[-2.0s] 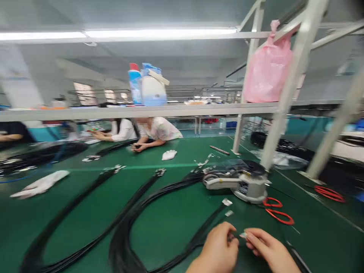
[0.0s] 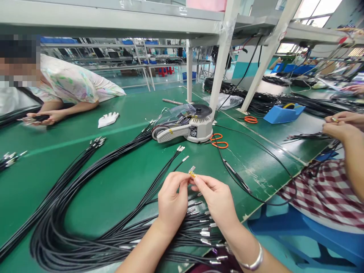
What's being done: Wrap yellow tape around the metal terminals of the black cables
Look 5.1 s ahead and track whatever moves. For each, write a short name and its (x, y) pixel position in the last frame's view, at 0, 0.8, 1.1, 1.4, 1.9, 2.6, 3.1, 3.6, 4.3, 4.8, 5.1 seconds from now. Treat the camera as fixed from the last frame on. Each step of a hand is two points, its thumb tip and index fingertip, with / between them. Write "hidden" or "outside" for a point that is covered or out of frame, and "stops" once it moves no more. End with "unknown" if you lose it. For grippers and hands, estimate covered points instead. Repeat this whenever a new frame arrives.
black cable with metal terminal: (190, 173) (190, 171) (188, 170) (190, 172) (190, 172) (191, 174) (192, 186) (200, 185) (206, 193) (209, 193) (212, 195)
piece of yellow tape: (192, 176) (192, 174) (188, 172) (190, 172) (191, 173) (192, 172) (193, 185) (201, 183) (210, 192) (212, 192) (214, 195)
left hand: (186, 179)/(192, 179) (187, 179)/(193, 171) (185, 178)/(189, 170) (188, 178)/(191, 172) (189, 176)/(190, 179) (192, 176)/(192, 180) (193, 188)/(189, 199) (201, 188)/(198, 196) (205, 194)/(204, 200) (212, 192)/(208, 201) (214, 194)/(213, 202)
right hand: (195, 179)/(190, 176) (195, 178)/(190, 175) (203, 179)/(196, 175) (193, 173)/(193, 176) (195, 175)/(194, 178) (195, 174)/(193, 175) (194, 185)/(193, 178) (206, 183)/(202, 178) (214, 191)/(214, 189) (214, 192)/(215, 191) (217, 196)/(216, 194)

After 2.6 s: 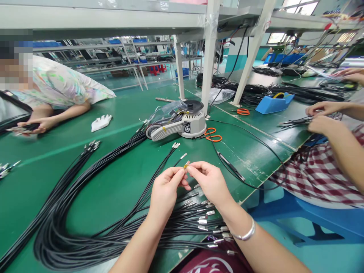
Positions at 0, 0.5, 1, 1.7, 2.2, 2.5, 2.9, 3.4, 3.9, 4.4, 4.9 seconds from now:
black cable with metal terminal: (185, 168) (186, 179) (193, 178) (201, 185) (203, 185) (207, 187) (207, 188) (208, 189) hidden hidden hidden
black cable with metal terminal: (181, 158) (181, 158) (181, 158) (181, 158) (181, 158) (181, 158) (181, 158) (181, 158) (184, 160) (189, 161) (180, 154)
piece of yellow tape: (185, 166) (186, 178) (195, 176) (205, 183) (206, 184) (209, 186) (209, 187) hidden hidden hidden hidden
left hand: (185, 169)/(186, 174) (186, 180)/(183, 191) (195, 181)/(192, 188) (199, 186)/(200, 191) (206, 184)/(203, 193) (208, 185)/(208, 192) (207, 186)/(208, 193) (209, 188)/(211, 194) (183, 159)/(184, 161) (183, 162)/(187, 164) (176, 159)/(180, 156)
right hand: (189, 167)/(187, 169) (187, 177)/(185, 172) (199, 175)/(195, 171) (208, 183)/(208, 181) (208, 183)/(209, 182) (211, 186)/(211, 185) (212, 187)/(212, 190) (212, 189)/(213, 192) (213, 158)/(213, 160) (187, 109)/(183, 116) (183, 112)/(182, 113)

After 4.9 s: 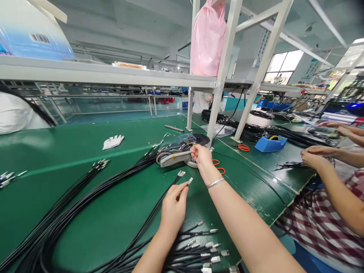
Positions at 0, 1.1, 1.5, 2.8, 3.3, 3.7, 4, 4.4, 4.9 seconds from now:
black cable with metal terminal: (188, 183) (208, 202) (208, 201) (205, 199) (204, 199) (203, 200) (203, 201) stops
left hand: (187, 188)/(190, 184) (205, 210)/(209, 209) (203, 209)/(210, 208) (200, 210)/(208, 203) (201, 206)/(205, 199) (200, 204)/(202, 206) (201, 204)/(203, 209) stops
right hand: (195, 143)/(194, 144) (210, 204)/(210, 211) (210, 206)/(210, 212) (207, 205)/(208, 211) (206, 204)/(206, 209) (206, 204)/(205, 209) (206, 204)/(206, 210) (207, 205)/(206, 209) (207, 206)/(203, 205)

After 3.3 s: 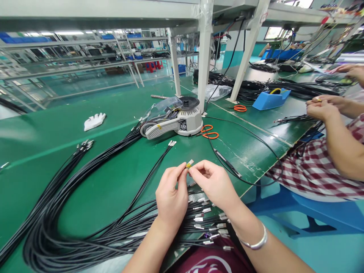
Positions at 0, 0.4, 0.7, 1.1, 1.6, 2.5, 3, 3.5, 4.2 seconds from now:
black cable with metal terminal: (188, 166) (188, 167) (188, 168) (189, 168) (188, 169) (186, 169) (186, 178) (193, 174) (206, 180)
piece of yellow tape: (188, 165) (188, 166) (188, 167) (190, 167) (189, 168) (187, 168) (187, 176) (194, 173) hidden
left hand: (185, 173)/(189, 166) (185, 171)/(188, 173) (186, 171)/(189, 175) (186, 172)/(190, 178) (186, 170)/(190, 177) (186, 170)/(189, 179) (189, 180)/(183, 193) (194, 175)/(195, 184) (201, 177)/(206, 182)
right hand: (190, 170)/(190, 175) (191, 170)/(191, 175) (191, 171)/(191, 175) (192, 171)/(191, 175) (191, 172)/(188, 171) (190, 169)/(190, 174) (190, 174)/(191, 172) (203, 167)/(197, 166) (210, 178)/(210, 181)

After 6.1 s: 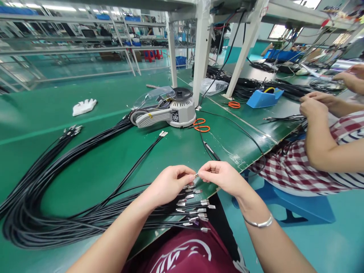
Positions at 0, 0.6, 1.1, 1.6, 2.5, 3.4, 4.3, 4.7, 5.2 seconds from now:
black cable with metal terminal: hidden hidden hidden (158, 135) (155, 143) (156, 143) (179, 151) (187, 159) (185, 158)
piece of yellow tape: hidden hidden hidden hidden hidden (181, 83) (181, 154) (190, 160) (191, 158)
left hand: (195, 176)/(196, 182) (196, 178)/(197, 186) (187, 166)/(189, 170) (159, 130)/(157, 129) (153, 149)/(157, 144) (155, 149)/(159, 145) (177, 155)/(180, 150) (187, 165)/(189, 158) (182, 165)/(187, 158)
right hand: (198, 174)/(199, 176) (198, 176)/(200, 179) (199, 176)/(201, 183) (201, 160)/(200, 165) (168, 99)/(168, 102) (178, 86)/(177, 88) (186, 154)/(184, 157) (192, 162)/(193, 167) (191, 160)/(190, 163)

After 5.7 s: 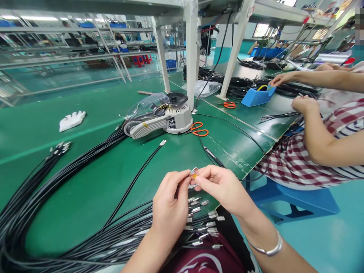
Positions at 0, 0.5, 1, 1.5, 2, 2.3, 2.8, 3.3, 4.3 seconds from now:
left hand: (189, 181)/(193, 175) (186, 184)/(195, 181) (186, 184)/(196, 179) (185, 182)/(193, 171) (185, 180)/(188, 179) (184, 181)/(188, 179) (186, 179)/(188, 183) (189, 179)/(189, 186) (191, 184)/(190, 198)
right hand: (194, 180)/(197, 184) (193, 179)/(197, 185) (192, 179)/(197, 185) (192, 177)/(194, 183) (197, 174)/(192, 179) (197, 175)/(196, 174) (193, 178)/(194, 182) stops

